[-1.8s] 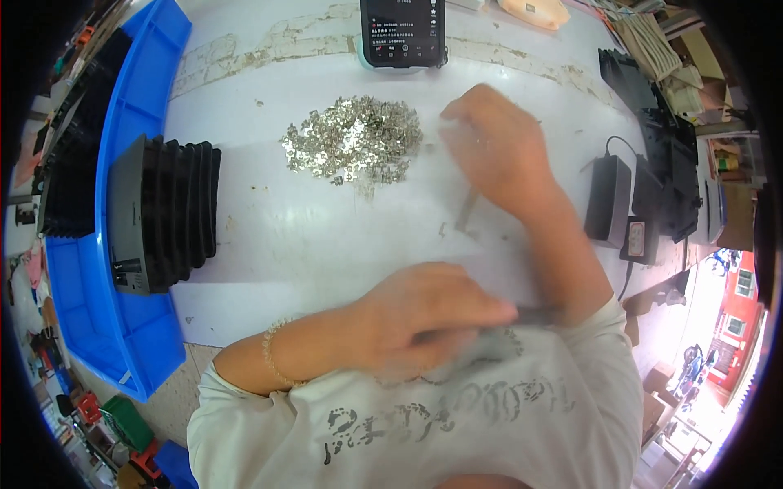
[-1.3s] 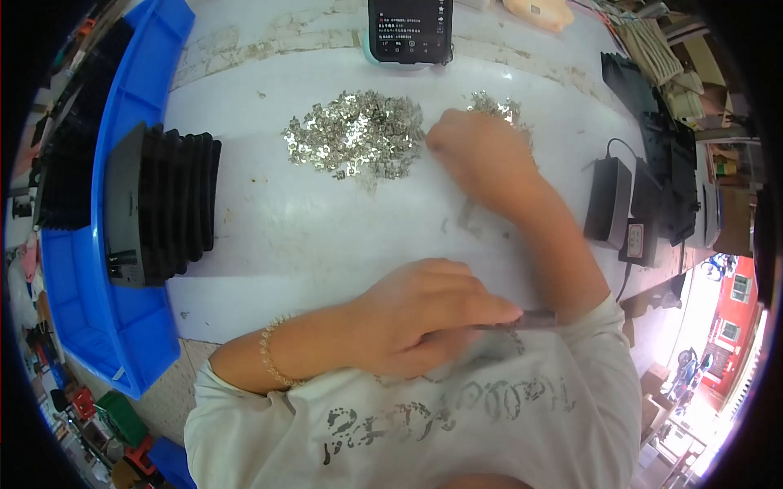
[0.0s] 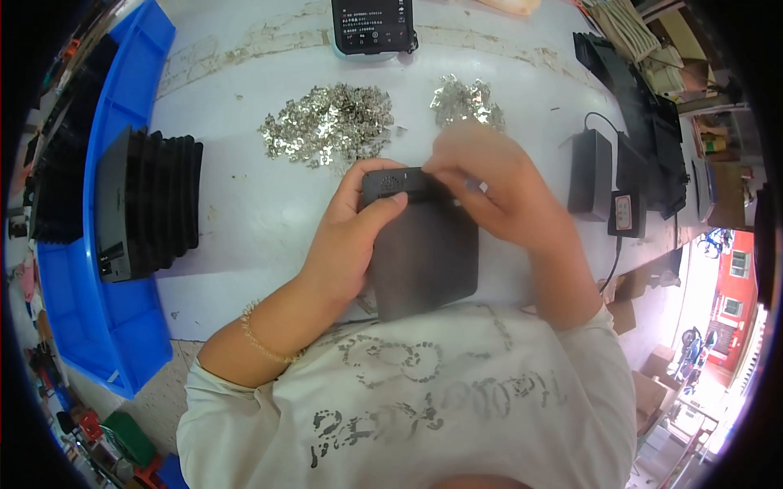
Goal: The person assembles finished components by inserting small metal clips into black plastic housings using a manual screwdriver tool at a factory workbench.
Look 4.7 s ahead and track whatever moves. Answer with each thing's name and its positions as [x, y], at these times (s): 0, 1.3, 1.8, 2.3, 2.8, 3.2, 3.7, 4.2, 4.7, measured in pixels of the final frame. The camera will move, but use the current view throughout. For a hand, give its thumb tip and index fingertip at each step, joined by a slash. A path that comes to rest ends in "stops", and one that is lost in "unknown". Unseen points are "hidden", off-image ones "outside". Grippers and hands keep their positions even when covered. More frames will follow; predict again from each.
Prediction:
black plastic housing: [422, 244] [430, 251] [436, 256] [445, 257] [464, 242] [455, 242] [452, 243] [446, 242] [454, 246]
small blue-handled screwdriver: hidden hidden hidden hidden [526, 185] [472, 200] [469, 204] [459, 195] [470, 199]
left hand: [402, 194]/[403, 169] [401, 199]/[401, 176] [422, 230]/[424, 197] [426, 233]/[415, 213] [433, 234]/[424, 206] [430, 229]/[438, 189] stops
right hand: [453, 173]/[446, 167] [444, 195]/[440, 186] [464, 220]/[460, 198] [463, 228]/[467, 205] [680, 213]/[620, 219] [612, 171]/[563, 201] [598, 175]/[555, 207] [559, 156]/[536, 188] [570, 155]/[543, 187]

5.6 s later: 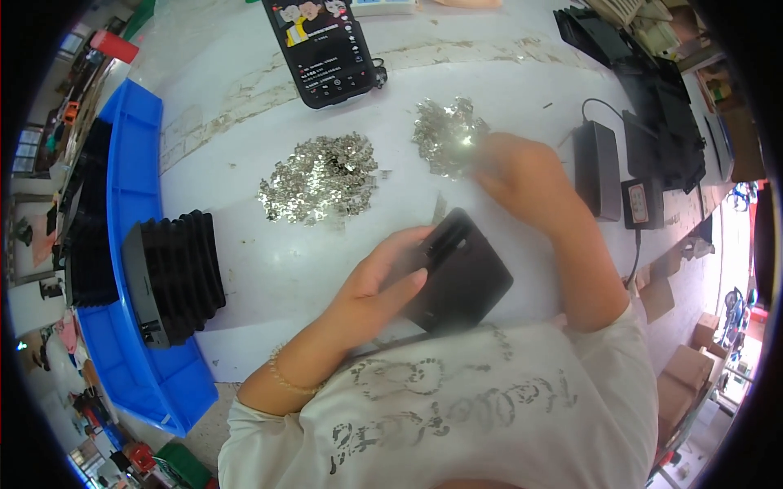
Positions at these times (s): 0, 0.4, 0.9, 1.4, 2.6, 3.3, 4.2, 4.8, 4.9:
black plastic housing: [458, 275] [455, 277] [453, 276] [446, 289] [436, 288] [437, 290] [435, 294] [440, 291] [446, 285]
small blue-handled screwdriver: hidden hidden hidden hidden hidden hidden hidden [467, 257] [483, 234]
small metal clip: hidden hidden [468, 187] [423, 262] [415, 258] [413, 248] [408, 257] hidden hidden
left hand: [424, 273]/[435, 232] [427, 272]/[436, 234] [428, 271]/[438, 233] [424, 270]/[436, 231] [417, 260]/[428, 224] stops
right hand: [486, 174]/[485, 159] [495, 181]/[492, 178] [480, 187]/[484, 181] [442, 261]/[434, 258] [437, 266]/[426, 255] [436, 264]/[425, 250] [429, 275]/[422, 258] [439, 259]/[435, 249] [447, 239]/[449, 231]

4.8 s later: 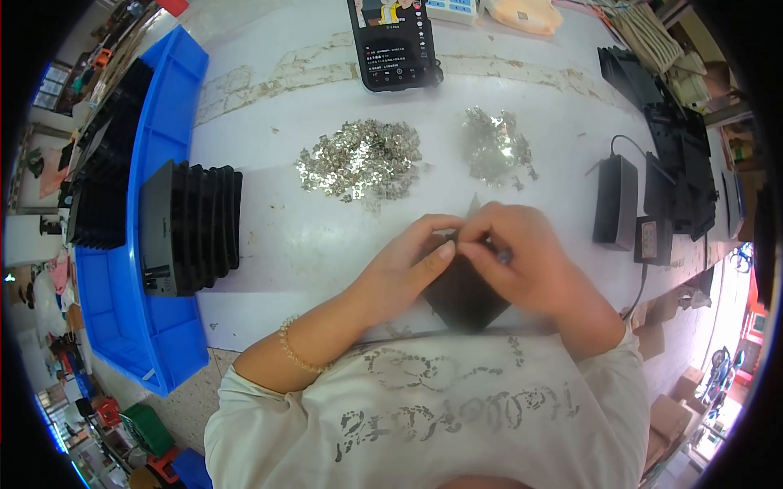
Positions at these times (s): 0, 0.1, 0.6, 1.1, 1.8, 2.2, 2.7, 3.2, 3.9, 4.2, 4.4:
black plastic housing: [465, 284] [471, 278] [476, 265] [476, 265] [481, 266] [489, 271] [477, 282] [461, 287] [458, 278] stops
small blue-handled screwdriver: [499, 253] [517, 234] [547, 194] [533, 196] [513, 198] hidden hidden hidden hidden hidden [504, 213]
left hand: [455, 247]/[461, 225] [455, 245]/[462, 225] [450, 246]/[460, 218] [448, 244]/[459, 214] [447, 246]/[455, 211] [458, 275]/[465, 221] [459, 280]/[460, 209] [449, 277]/[458, 209] [435, 226]/[448, 207] [418, 211]/[443, 205] [421, 213]/[444, 211]
right hand: [471, 251]/[471, 240] [482, 234]/[487, 225] [511, 189]/[514, 197] [496, 199]/[500, 199] [491, 190]/[500, 192] [500, 210]/[507, 216] [494, 230]/[488, 232] [468, 245]/[465, 231] [509, 214]/[514, 218] [551, 194]/[535, 215] [550, 175]/[536, 205]

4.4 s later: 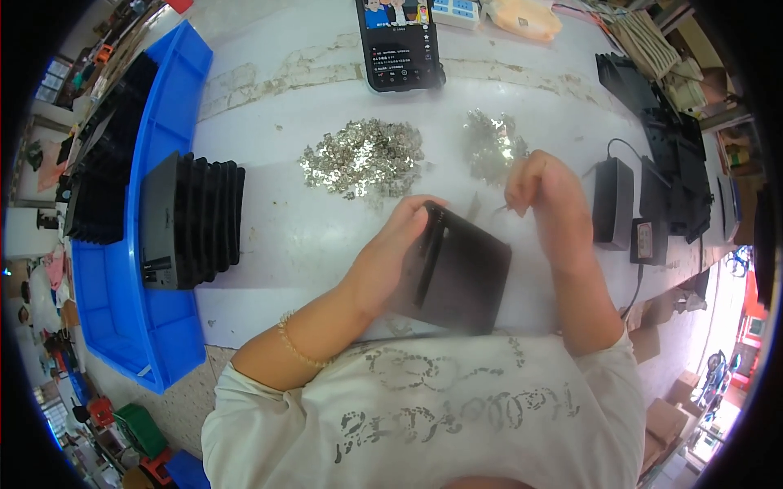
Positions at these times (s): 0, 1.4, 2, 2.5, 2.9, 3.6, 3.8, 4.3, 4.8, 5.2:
black plastic housing: [453, 270] [453, 286] [451, 286] [449, 286] [447, 287] [448, 293] stops
small blue-handled screwdriver: [504, 208] [461, 219] [457, 220] [452, 224] [453, 226] [454, 229] [455, 224] [452, 227] [450, 226] [457, 221]
left hand: [422, 209]/[444, 207] [443, 235]/[450, 221] [442, 238]/[449, 222] [438, 244]/[447, 223] [434, 246]/[445, 224] [432, 266]/[447, 231] [432, 261]/[445, 227] [431, 251]/[444, 228] [429, 255]/[443, 228] [430, 253]/[450, 231]
right hand: [548, 170]/[534, 200] [539, 170]/[518, 204] [528, 187]/[516, 215] [513, 209]/[496, 231] [519, 220]/[495, 241] [531, 196]/[507, 227] [542, 193]/[510, 220] [531, 191]/[500, 226] [530, 176]/[508, 216] [568, 191]/[532, 228]

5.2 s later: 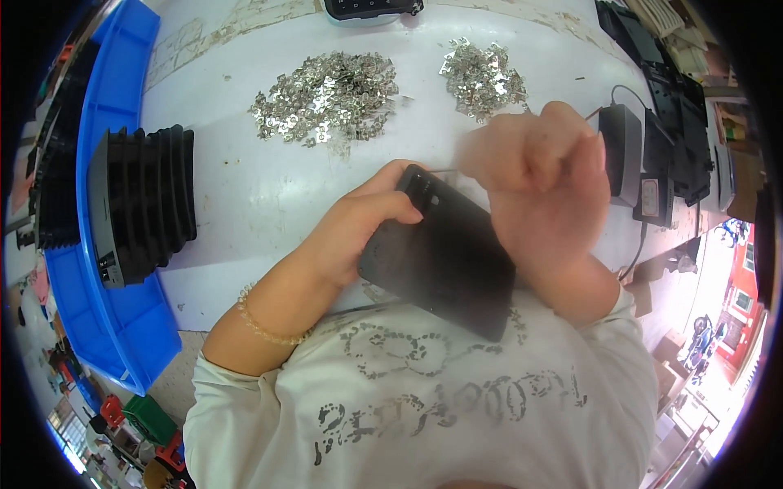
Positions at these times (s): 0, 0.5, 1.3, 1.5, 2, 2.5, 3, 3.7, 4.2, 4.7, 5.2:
black plastic housing: [440, 253] [438, 255] [427, 240] [400, 174] [423, 176] [431, 196] [431, 212] [426, 241] [428, 258] [431, 258] [430, 247]
small blue-handled screwdriver: [447, 170] hidden hidden hidden [524, 116] [584, 117] [568, 120] [511, 114] [495, 169] [507, 153] [553, 173]
left hand: [413, 208]/[436, 180] [417, 207]/[436, 181] [406, 203]/[427, 163] [343, 150]/[353, 108] [393, 199]/[382, 125] [406, 181]/[390, 110] [417, 196]/[417, 124] [417, 206]/[423, 151] [435, 208]/[443, 168] [436, 205]/[444, 171] [424, 216]/[444, 167]
right hand: [599, 138]/[546, 181] [527, 156]/[489, 198] [558, 310]/[517, 270] [442, 253]/[443, 207] [522, 135]/[499, 106] [613, 96]/[594, 43] [488, 123]/[469, 108] [428, 157]/[442, 155] [401, 203]/[420, 185] [405, 199]/[417, 190] [496, 175]/[500, 179]

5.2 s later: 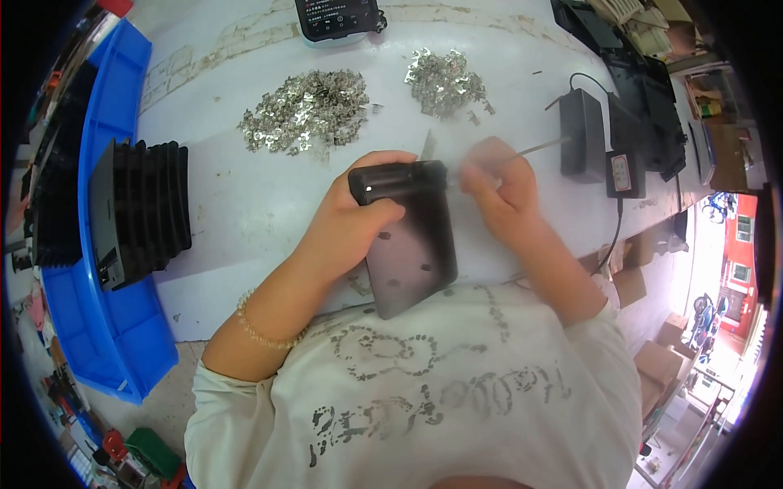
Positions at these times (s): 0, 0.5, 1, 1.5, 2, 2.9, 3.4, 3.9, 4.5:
black plastic housing: [407, 236] [414, 236] [405, 225] [224, 95] [119, 209] [113, 215] stops
small blue-handled screwdriver: [514, 155] [509, 162] [502, 187] outside hidden hidden hidden hidden hidden
left hand: [399, 208]/[413, 163] [403, 211]/[421, 164] [384, 196]/[398, 121] [297, 126]/[358, 115] [349, 124]/[398, 139] [352, 146]/[381, 147] [346, 149]/[382, 149] [343, 147]/[377, 144] [366, 163]/[389, 183]
right hand: [462, 164]/[466, 168] [459, 171]/[468, 181] [454, 183]/[452, 119] [264, 9]/[292, 7] [113, 162]/[133, 114] [587, 39]/[605, 28] [579, 60]/[597, 52] [593, 31]/[609, 24] [579, 35]/[605, 22]

